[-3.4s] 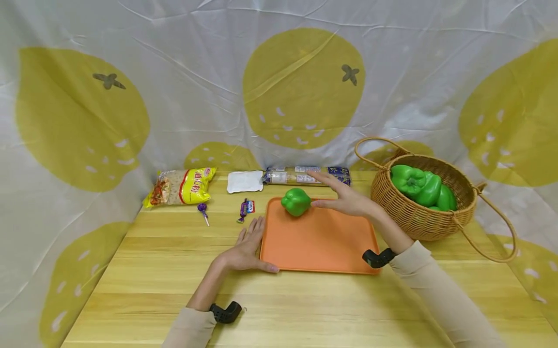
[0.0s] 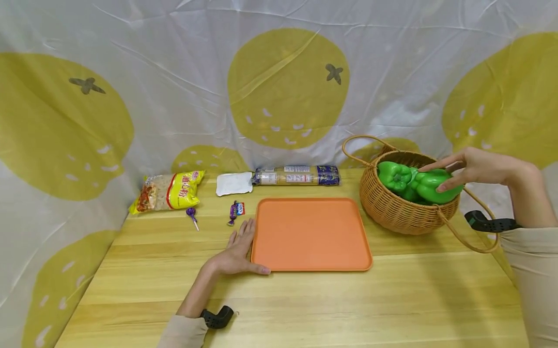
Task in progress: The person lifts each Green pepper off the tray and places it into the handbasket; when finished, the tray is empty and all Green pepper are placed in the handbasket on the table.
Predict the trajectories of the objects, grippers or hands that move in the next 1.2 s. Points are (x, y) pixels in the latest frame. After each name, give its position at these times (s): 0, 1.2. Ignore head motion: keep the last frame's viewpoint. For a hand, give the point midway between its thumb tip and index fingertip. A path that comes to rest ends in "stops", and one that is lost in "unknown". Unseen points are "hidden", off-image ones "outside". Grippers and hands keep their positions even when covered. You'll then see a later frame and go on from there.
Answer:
green bell pepper: (438, 187) (417, 156)
right hand: (426, 179) (400, 152)

